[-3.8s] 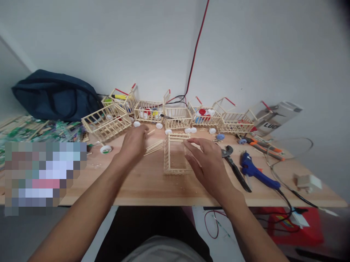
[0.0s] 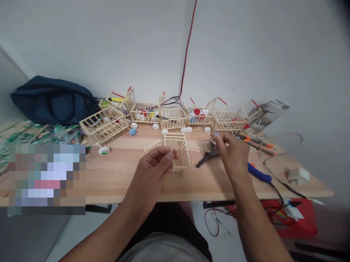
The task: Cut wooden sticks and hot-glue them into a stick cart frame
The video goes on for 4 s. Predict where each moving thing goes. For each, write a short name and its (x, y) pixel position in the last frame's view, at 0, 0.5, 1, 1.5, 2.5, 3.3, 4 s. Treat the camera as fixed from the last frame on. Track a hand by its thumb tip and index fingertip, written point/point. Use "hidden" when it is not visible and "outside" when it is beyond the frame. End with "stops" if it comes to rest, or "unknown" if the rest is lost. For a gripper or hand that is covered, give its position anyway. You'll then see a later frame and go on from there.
blue hot glue gun: (256, 172) (256, 172) (256, 172) (256, 172) (299, 149) (205, 139) (197, 141)
short wooden stick: (173, 159) (188, 159) (182, 157) (153, 124) (158, 123) (162, 135) (163, 136)
left hand: (177, 153)/(174, 155) (192, 161)/(192, 168) (184, 151)/(184, 152) (156, 125)/(155, 123) (162, 121)/(160, 123) (167, 130)/(167, 138) (167, 132)/(168, 139)
right hand: (214, 135)/(213, 142) (187, 162)/(196, 169) (202, 151)/(201, 144) (265, 172)/(268, 166) (277, 154)/(269, 156) (198, 148)/(193, 152) (190, 149)/(190, 154)

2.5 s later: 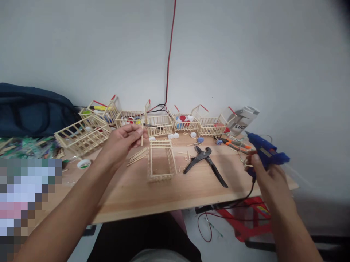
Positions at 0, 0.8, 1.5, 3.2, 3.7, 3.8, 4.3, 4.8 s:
blue hot glue gun: (265, 151) (185, 148) (178, 149) hidden (177, 151) stops
short wooden stick: (142, 132) (146, 144) stops
left hand: (146, 131)/(145, 133) (151, 139)/(152, 147) (151, 142)/(153, 148) stops
right hand: (252, 156)/(246, 158) (181, 156)/(178, 160) (174, 157)/(175, 161) unknown

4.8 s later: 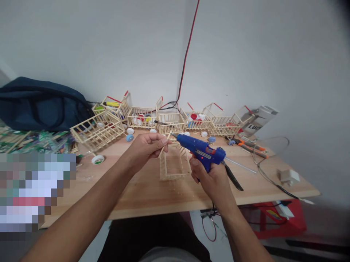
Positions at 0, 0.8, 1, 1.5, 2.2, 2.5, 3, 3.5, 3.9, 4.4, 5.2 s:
blue hot glue gun: (201, 151) (219, 153) (204, 159) (195, 165) (193, 165) (194, 165) (194, 164) (194, 165) (196, 164) (195, 164) (197, 165)
short wooden stick: (165, 145) (164, 142) (162, 137) stops
left hand: (171, 141)/(170, 146) (169, 140)/(167, 143) (164, 136)/(164, 138) stops
right hand: (192, 158)/(191, 161) (203, 159)/(201, 163) (193, 167)/(193, 172) (186, 175)/(187, 180) stops

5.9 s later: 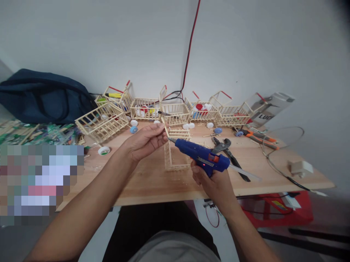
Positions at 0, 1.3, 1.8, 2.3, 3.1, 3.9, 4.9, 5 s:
blue hot glue gun: (202, 156) (200, 157) (203, 158) (268, 147) (251, 156) stops
short wooden stick: (165, 128) (164, 127) (161, 127) (155, 123) (176, 133) (179, 140) stops
left hand: (168, 128)/(167, 128) (167, 125)/(165, 127) (164, 123)/(163, 124) (163, 119)/(160, 120) (180, 136)/(177, 138) (183, 140)/(183, 143) stops
right hand: (191, 165)/(193, 168) (191, 165)/(190, 167) (196, 166)/(194, 166) (255, 155)/(255, 148) (253, 159)/(251, 155) (253, 162)/(253, 151) (194, 164)/(193, 156) (194, 164)/(192, 156)

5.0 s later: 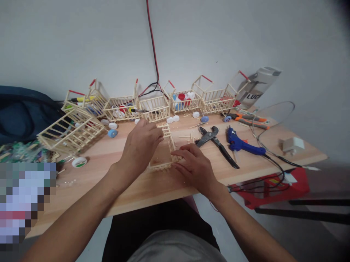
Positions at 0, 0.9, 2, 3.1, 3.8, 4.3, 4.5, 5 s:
left hand: (162, 137)/(160, 142) (162, 137)/(161, 142) (121, 123)/(127, 123) (144, 157)/(144, 158) (143, 157)/(143, 158) (143, 156)/(142, 158) (141, 154)/(140, 156) (140, 149)/(137, 152)
right hand: (174, 163)/(172, 154) (174, 164)/(171, 155) (169, 143)/(166, 142) (155, 139)/(158, 140) (155, 138)/(158, 140) (165, 142)/(157, 136) (168, 147)/(160, 141) (170, 146)/(163, 138)

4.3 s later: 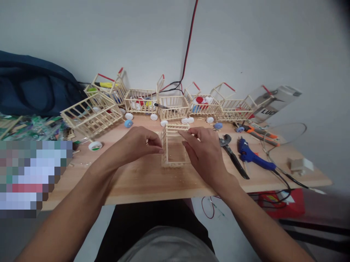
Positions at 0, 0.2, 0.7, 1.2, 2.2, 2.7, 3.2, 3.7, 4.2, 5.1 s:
left hand: (162, 150)/(160, 152) (161, 148)/(159, 150) (162, 142)/(157, 145) (162, 142)/(156, 145) (159, 141)/(154, 144) (157, 137)/(152, 143) (143, 134)/(145, 136) (145, 136)/(144, 139) (143, 136)/(144, 140) (139, 130)/(140, 133)
right hand: (187, 140)/(179, 133) (189, 145)/(181, 138) (189, 145)/(184, 136) (187, 146)/(183, 135) (178, 152)/(177, 136) (177, 153)/(177, 135) (174, 152)/(175, 136) (177, 152)/(178, 137) (183, 151)/(185, 135) (175, 151)/(180, 131)

